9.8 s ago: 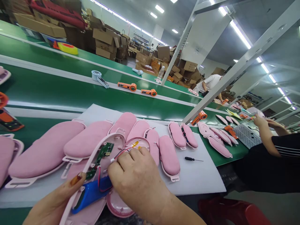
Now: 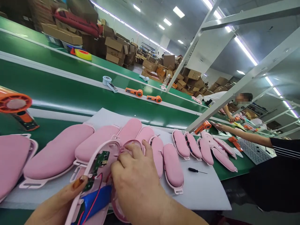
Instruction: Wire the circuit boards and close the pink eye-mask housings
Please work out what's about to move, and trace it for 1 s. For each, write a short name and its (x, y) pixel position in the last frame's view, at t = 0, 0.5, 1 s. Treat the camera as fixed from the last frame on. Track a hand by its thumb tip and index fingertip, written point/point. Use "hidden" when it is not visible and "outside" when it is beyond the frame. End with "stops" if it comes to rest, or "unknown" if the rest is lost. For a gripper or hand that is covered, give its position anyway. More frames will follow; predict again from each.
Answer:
pink housing half with yellow tape and wire: (129, 180) (128, 187) (130, 178)
left hand: (90, 181)/(96, 163) (87, 181)/(94, 168) (87, 180)/(85, 173)
right hand: (114, 178)/(112, 174) (109, 182)/(106, 186) (114, 173)/(108, 176)

